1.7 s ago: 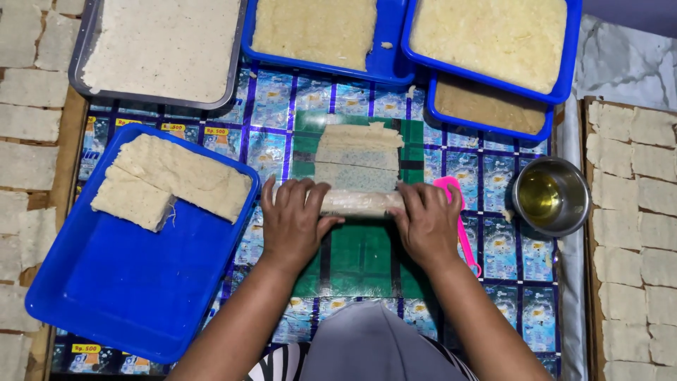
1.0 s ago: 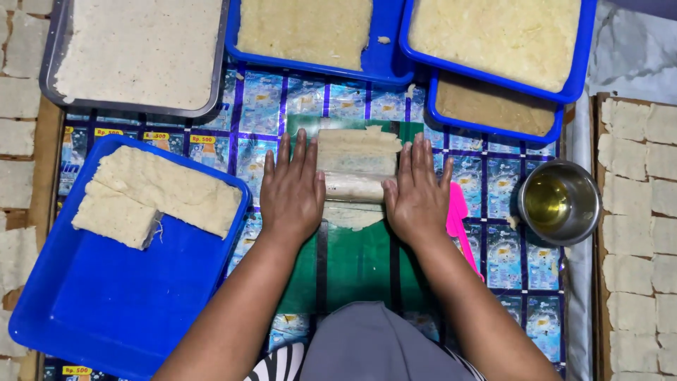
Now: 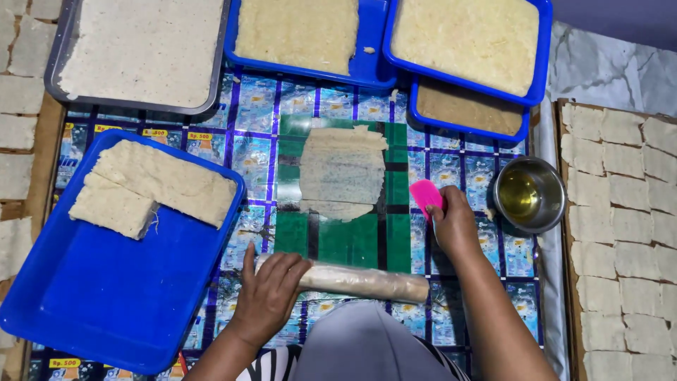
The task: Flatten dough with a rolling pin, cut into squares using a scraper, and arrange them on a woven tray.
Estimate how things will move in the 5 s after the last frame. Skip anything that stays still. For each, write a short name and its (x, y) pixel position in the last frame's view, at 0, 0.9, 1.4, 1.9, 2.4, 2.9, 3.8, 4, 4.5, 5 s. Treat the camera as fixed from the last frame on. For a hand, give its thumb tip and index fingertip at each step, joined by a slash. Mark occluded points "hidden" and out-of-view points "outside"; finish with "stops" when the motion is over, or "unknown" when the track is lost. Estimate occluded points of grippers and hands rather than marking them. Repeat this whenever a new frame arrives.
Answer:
plastic-wrapped rolling pin: (344, 279) (341, 287) (341, 285) (338, 285) (335, 285) (336, 287) (341, 297) (338, 297) (338, 299) (330, 308)
pink plastic scraper: (433, 208) (396, 170) (380, 167) (346, 161) (291, 157) (362, 162) (400, 206) (382, 207) (300, 206) (374, 229)
left hand: (302, 284)/(307, 261) (303, 288)/(307, 270) (303, 289)/(306, 270) (299, 290)/(304, 269) (297, 292)/(302, 271) (299, 291)/(304, 270) (304, 298)/(307, 279) (302, 297)/(305, 279) (300, 300)/(305, 281) (294, 311)/(298, 292)
right hand: (433, 209)/(439, 200) (400, 174)/(399, 172) (388, 172)/(383, 167) (361, 170)/(356, 163) (322, 170)/(315, 162) (399, 156)/(405, 153) (406, 205)/(402, 200) (394, 206)/(388, 199) (331, 205)/(330, 199) (408, 206)/(413, 210)

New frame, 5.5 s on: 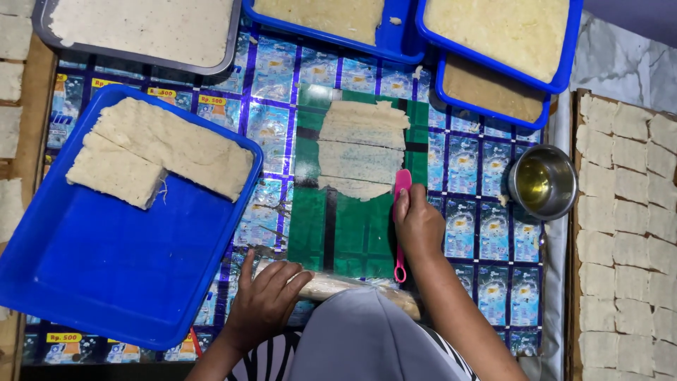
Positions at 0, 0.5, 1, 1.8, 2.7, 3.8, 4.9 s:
plastic-wrapped rolling pin: (336, 288) (337, 286) (338, 282) (326, 286) (301, 301) (292, 295) (332, 284)
pink plastic scraper: (401, 219) (399, 206) (401, 173) (378, 174) (338, 207) (387, 143) (356, 181)
left hand: (303, 290)/(307, 272) (298, 288)/(306, 272) (300, 285)/(307, 266) (291, 293)/(293, 273) (292, 316)/(283, 288) (290, 315)/(275, 286) (311, 295)/(297, 266)
right hand: (405, 195)/(411, 199) (404, 180)/(411, 183) (406, 146)/(411, 149) (387, 144)/(392, 148) (343, 178)/(350, 179) (393, 113)/(386, 112) (353, 180)/(365, 181)

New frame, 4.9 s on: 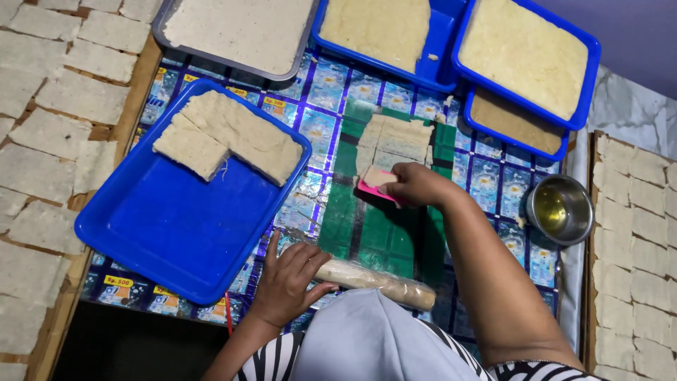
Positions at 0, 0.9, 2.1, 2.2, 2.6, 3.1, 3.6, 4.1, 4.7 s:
plastic-wrapped rolling pin: (358, 278) (345, 285) (337, 287) stops
pink plastic scraper: (387, 192) (438, 225) (437, 207) (443, 206) (470, 199) (420, 204) (417, 203) (419, 206) (390, 195)
thin cut dough square: (396, 160) (396, 160) (396, 160) (396, 160) (396, 160) (408, 174) (407, 176) (395, 175) (377, 164)
left hand: (337, 286)/(328, 256) (332, 283)/(324, 256) (367, 227)/(374, 212) (385, 210)/(394, 198) (392, 198)/(405, 190) (393, 166)/(401, 161) (387, 162)/(391, 165) (396, 168)/(389, 169) (364, 155)/(361, 152)
right hand: (385, 190)/(395, 192) (438, 225)/(439, 231) (439, 202)/(435, 212) (446, 200)/(442, 207) (473, 196)/(468, 202) (418, 200)/(415, 208) (417, 199)/(414, 206) (419, 201)/(415, 209) (390, 191)/(387, 197)

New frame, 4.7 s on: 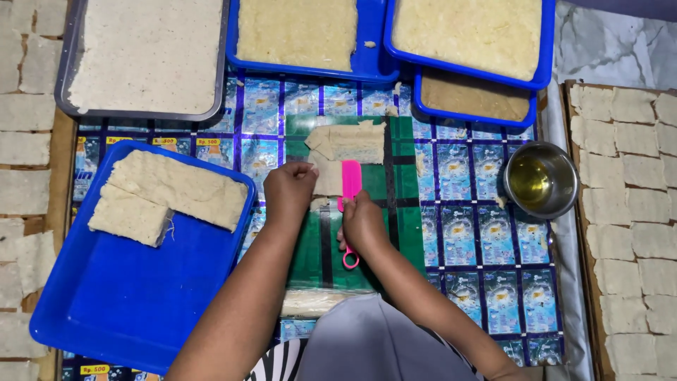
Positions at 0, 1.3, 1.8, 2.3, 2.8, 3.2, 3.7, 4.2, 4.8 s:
pink plastic scraper: (350, 207) (381, 211) stops
thin cut dough square: (329, 178) (287, 181) (275, 176) (328, 204) (434, 231) (506, 268) (615, 318) outside outside
small dough scrap: hidden (304, 196) (299, 195) (327, 196) (356, 198) (380, 199) stops
left hand: (310, 173)/(309, 170) (264, 177)/(265, 171) (254, 177)/(252, 170) (302, 206)/(305, 198) (416, 229)/(414, 219) (488, 263)/(485, 251) (604, 303)/(603, 292) outside outside
right hand: (347, 204)/(348, 209) (298, 175)/(291, 163) (294, 181)/(298, 177) (355, 219)/(355, 205) (454, 243)/(456, 220) (528, 277)/(535, 257) (639, 336)/(647, 318) outside outside

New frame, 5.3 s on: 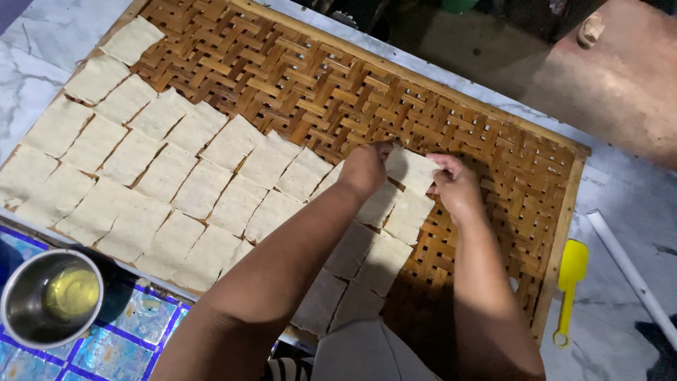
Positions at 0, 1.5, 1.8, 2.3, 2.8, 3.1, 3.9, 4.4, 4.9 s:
pink plastic scraper: outside outside outside outside outside outside (105, 349) (129, 325) (129, 325)
thin cut dough square: (411, 169) (423, 182) (425, 181) (422, 172) (418, 195) (418, 195) hidden hidden hidden
left hand: (385, 162)/(385, 162) (393, 185)/(390, 180) (394, 186)/(391, 179) (374, 182)/(369, 142) (194, 362)/(182, 355) outside outside outside outside
right hand: (439, 175)/(434, 158) (455, 199)/(452, 168) (454, 201)/(453, 169) (457, 188)/(456, 165) (298, 291)/(283, 281) outside outside/(115, 376) outside outside

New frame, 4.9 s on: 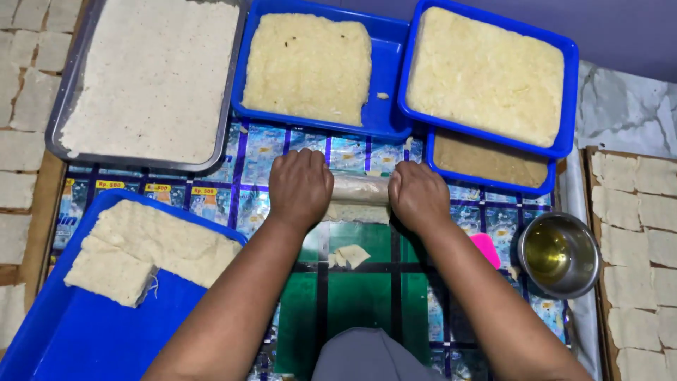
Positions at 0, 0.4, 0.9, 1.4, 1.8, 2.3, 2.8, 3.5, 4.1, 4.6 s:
plastic-wrapped rolling pin: (360, 189) (352, 191) (355, 191) (357, 203) (357, 216) (361, 221) (356, 232) (356, 247) (356, 186) (350, 192)
flattened dough sheet: (358, 212) (349, 208) (353, 206) (356, 189) (355, 189) (356, 193) (352, 191) (353, 206) (356, 216) (351, 215)
left hand: (326, 169)/(319, 169) (308, 155)/(304, 119) (320, 148)/(302, 113) (316, 180)/(306, 148) (318, 212)/(309, 180) (327, 230)/(319, 201) (324, 182)/(337, 160) (323, 283)/(323, 235) (329, 198)/(321, 172) (310, 172)/(307, 143)
right hand: (394, 175)/(399, 179) (390, 171)/(393, 148) (391, 166)/(396, 140) (390, 186)/(401, 155) (385, 221)/(406, 186) (389, 233)/(404, 199) (380, 178)/(376, 165) (395, 274)/(393, 234) (390, 199)/(389, 171) (388, 181)/(391, 152)

